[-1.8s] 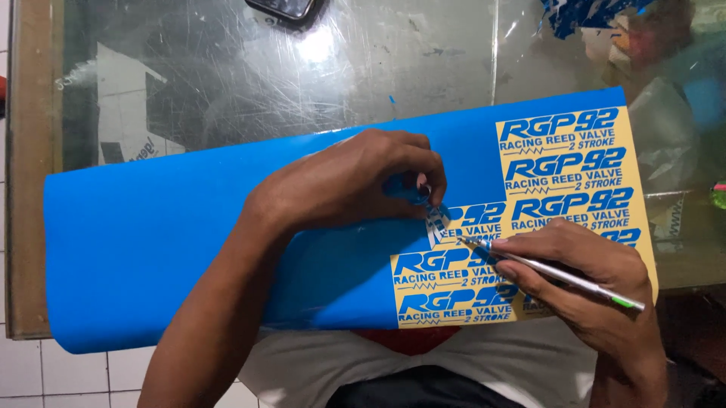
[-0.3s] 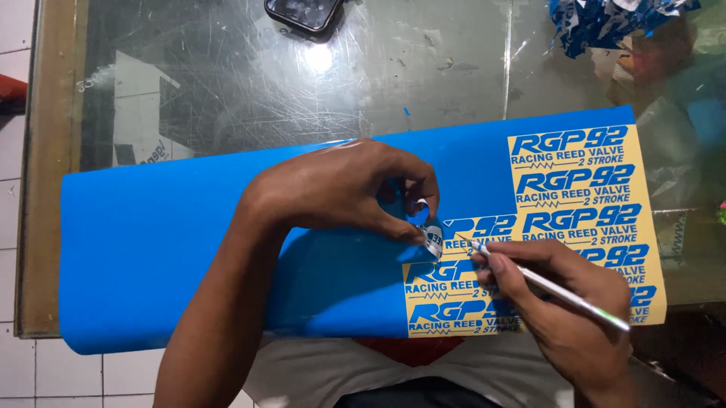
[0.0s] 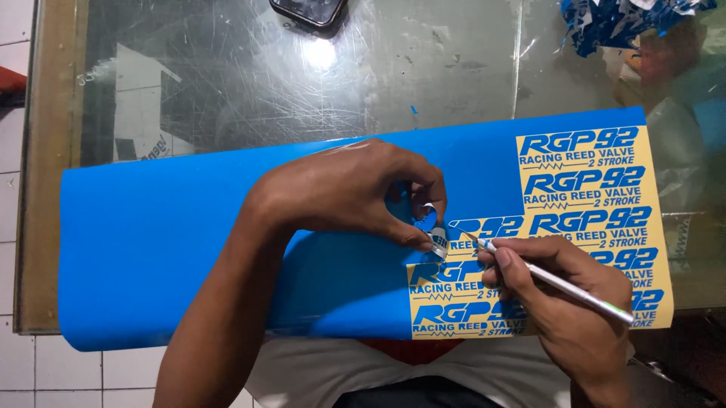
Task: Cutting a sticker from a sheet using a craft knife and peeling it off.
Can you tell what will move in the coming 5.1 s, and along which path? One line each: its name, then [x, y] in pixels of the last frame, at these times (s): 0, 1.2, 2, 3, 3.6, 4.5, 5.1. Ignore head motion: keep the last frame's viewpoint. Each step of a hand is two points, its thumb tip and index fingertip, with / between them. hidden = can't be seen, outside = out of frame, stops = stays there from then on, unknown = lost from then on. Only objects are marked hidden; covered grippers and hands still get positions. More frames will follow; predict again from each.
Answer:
silver craft knife: [549, 279] [548, 285] [540, 285] [542, 293] [538, 294] [539, 298] [524, 287]
blue and white vinyl strip: [437, 237] [435, 245] [431, 247] [432, 247] [417, 253] [413, 251] [410, 251]
left hand: [427, 249]/[434, 225] [432, 263]/[424, 235] [425, 262]/[413, 230] [428, 265]/[411, 234] [437, 253]/[397, 239] [435, 249]/[386, 233] [435, 247]/[388, 237]
right hand: [501, 254]/[498, 244] [496, 261]/[491, 250] [492, 272]/[481, 253] [488, 281]/[485, 268] [490, 282]/[481, 268] [489, 284]/[483, 270] [486, 276]/[474, 256]

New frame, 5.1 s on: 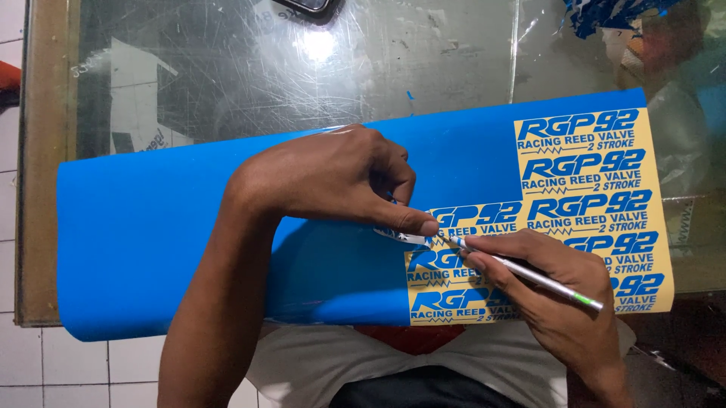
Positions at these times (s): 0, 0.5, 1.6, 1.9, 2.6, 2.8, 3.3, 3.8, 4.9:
silver craft knife: [521, 271] [525, 274] [520, 276] [522, 276] [517, 276] [517, 277] [516, 277] [514, 278] [547, 261]
blue and white vinyl strip: [405, 236] [397, 237] [389, 227] [389, 226] [385, 223] [385, 223] [383, 219] [379, 209] [363, 173]
left hand: [429, 231]/[383, 223] [425, 228]/[375, 226] [419, 211]/[372, 215] [420, 209]/[369, 213] [421, 203]/[369, 211] [424, 200]/[368, 209] [425, 196]/[363, 204] [427, 178]/[356, 188] [410, 116]/[367, 143]
right hand: [482, 261]/[470, 241] [477, 266]/[473, 241] [478, 270]/[470, 248] [477, 270]/[471, 247] [476, 272]/[468, 248] [476, 273]/[468, 250] [476, 275]/[468, 251] [475, 274]/[465, 250] [511, 248]/[498, 227]

